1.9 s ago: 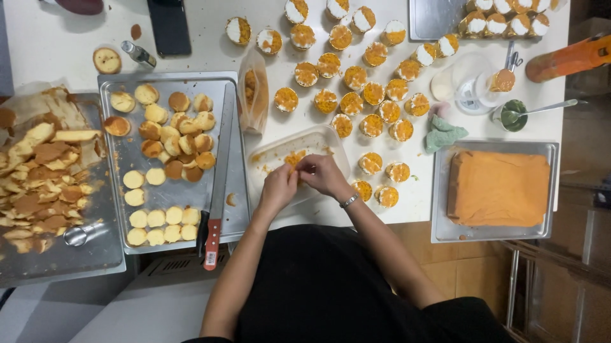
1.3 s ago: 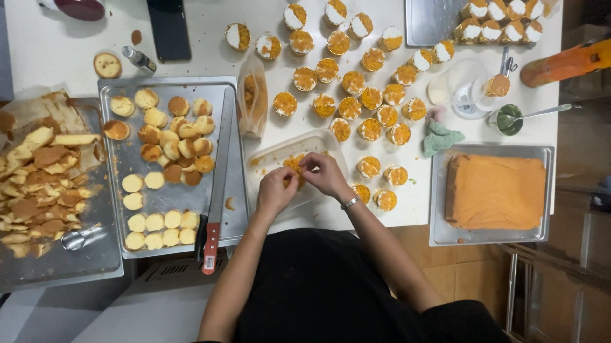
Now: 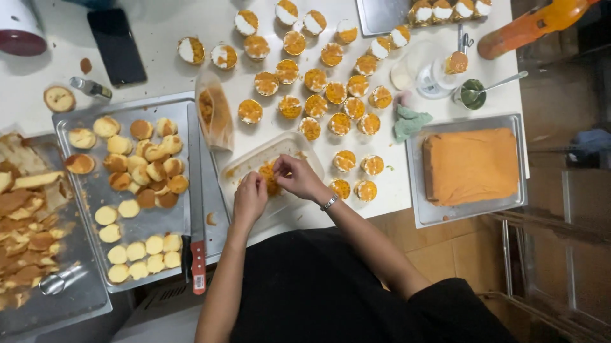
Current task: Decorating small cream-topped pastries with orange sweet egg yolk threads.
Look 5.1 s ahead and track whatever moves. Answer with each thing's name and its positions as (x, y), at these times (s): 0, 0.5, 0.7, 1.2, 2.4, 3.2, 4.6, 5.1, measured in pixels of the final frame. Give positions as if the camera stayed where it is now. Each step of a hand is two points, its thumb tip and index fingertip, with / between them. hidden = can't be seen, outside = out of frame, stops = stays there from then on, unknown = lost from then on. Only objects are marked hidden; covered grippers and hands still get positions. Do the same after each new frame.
left hand: (263, 180)/(261, 180) (264, 197)/(262, 185) (268, 190)/(265, 185) (265, 174)/(262, 172) (270, 180)/(270, 181) stops

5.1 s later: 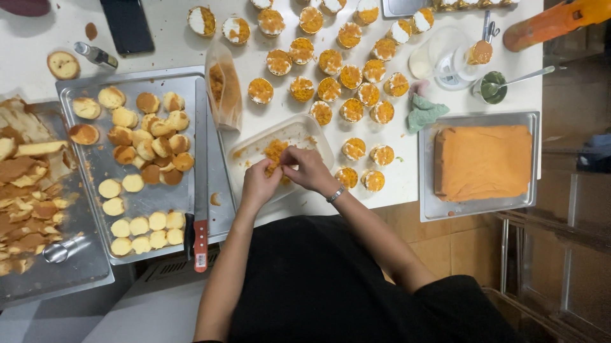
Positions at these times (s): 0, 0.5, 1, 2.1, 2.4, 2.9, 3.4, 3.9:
left hand: (281, 167)/(275, 166) (278, 168)/(279, 164) (279, 164)/(275, 163) (278, 166)/(272, 167) (277, 167)/(273, 164) (269, 167)/(265, 164) (278, 162)/(274, 157) (276, 161)/(272, 149)
right hand: (283, 168)/(284, 162) (283, 168)/(282, 162) (282, 164)/(281, 157) (284, 163)/(284, 156) (288, 161)/(290, 154) (290, 156)/(292, 150) (292, 156)/(293, 150) (291, 157)/(288, 150)

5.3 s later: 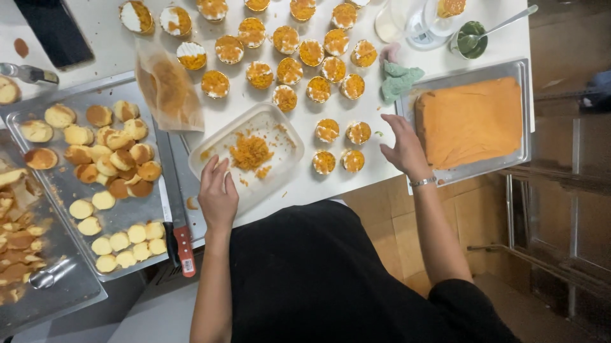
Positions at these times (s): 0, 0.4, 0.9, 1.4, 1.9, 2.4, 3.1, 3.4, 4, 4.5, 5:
orange-topped pastry cup: (359, 132) (363, 129) (370, 117) outside stops
orange-topped pastry cup: (345, 15) (345, 15) (345, 15) (345, 15) (345, 15) (340, 16) outside outside hidden hidden hidden
orange-topped pastry cup: (303, 8) (303, 8) (303, 8) (303, 8) (303, 8) (303, 8) (303, 8) (303, 8) (303, 8) outside outside
left hand: (229, 175)/(226, 160) (233, 173)/(217, 155) (235, 176)/(221, 159) (236, 174)/(229, 165) (229, 176)/(220, 166) (231, 175)/(222, 164) (228, 177)/(220, 167) (225, 177)/(217, 168) (226, 174)/(217, 163) (225, 176)/(216, 166) (224, 177)/(215, 168)
right hand: (382, 146)/(383, 116) (367, 144)/(360, 108) (366, 133)/(363, 96) outside outside (357, 23)/(330, 1) unknown

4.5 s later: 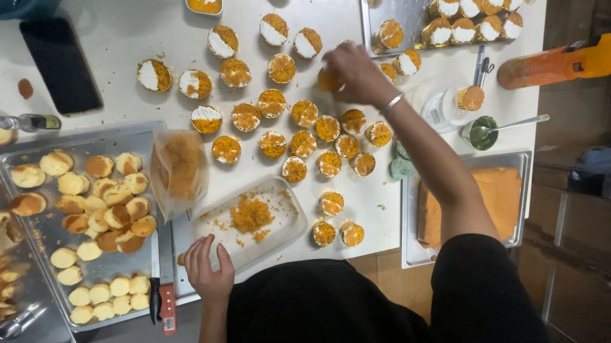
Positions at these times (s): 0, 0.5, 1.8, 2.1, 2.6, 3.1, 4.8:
orange-topped pastry cup: (329, 79) (400, 4) hidden hidden hidden hidden hidden
orange-topped pastry cup: (327, 129) (327, 129) (328, 127) (343, 103) (418, 20) (413, 26) (413, 26)
left hand: (218, 246)/(210, 237) (217, 246)/(209, 237) (222, 250)/(214, 241) (221, 250)/(212, 240) (220, 249)/(209, 239) (222, 247)/(211, 237) (214, 256)/(202, 246)
right hand: (334, 94)/(326, 58) (400, 6)/(413, 9) (322, 146)/(324, 108) (343, 119)/(345, 78) (414, 37)/(425, 6) (395, 80)/(389, 51) (418, 89)/(414, 65)

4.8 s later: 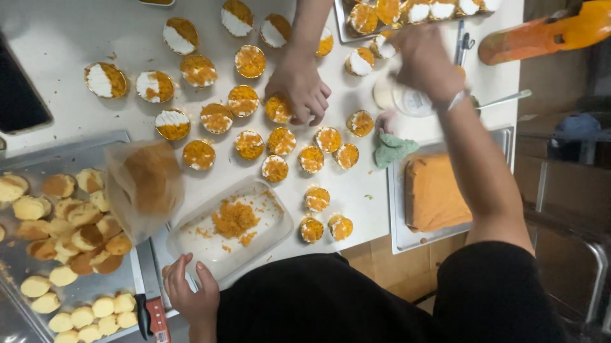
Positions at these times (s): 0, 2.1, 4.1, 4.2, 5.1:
orange-topped pastry cup: (360, 123) outside hidden hidden hidden
right hand: (394, 73)/(388, 48) outside unknown

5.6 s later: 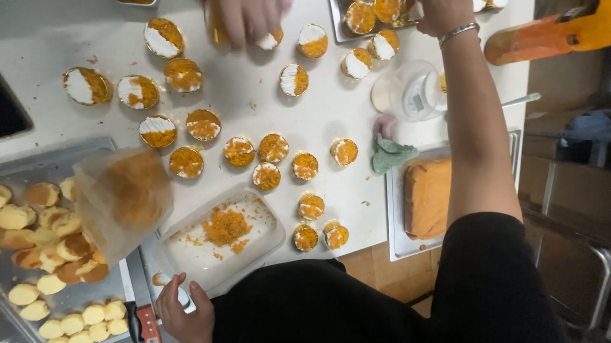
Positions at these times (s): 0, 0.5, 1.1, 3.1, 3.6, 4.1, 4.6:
orange-topped pastry cup: (273, 148) (273, 148) (273, 148) (413, 2) (420, 7) stops
left hand: (191, 282)/(175, 277) (191, 283)/(176, 277) (192, 284)/(175, 279) (201, 275)/(184, 267) (200, 277)/(183, 269) (202, 272)/(186, 264) (204, 272)/(190, 261)

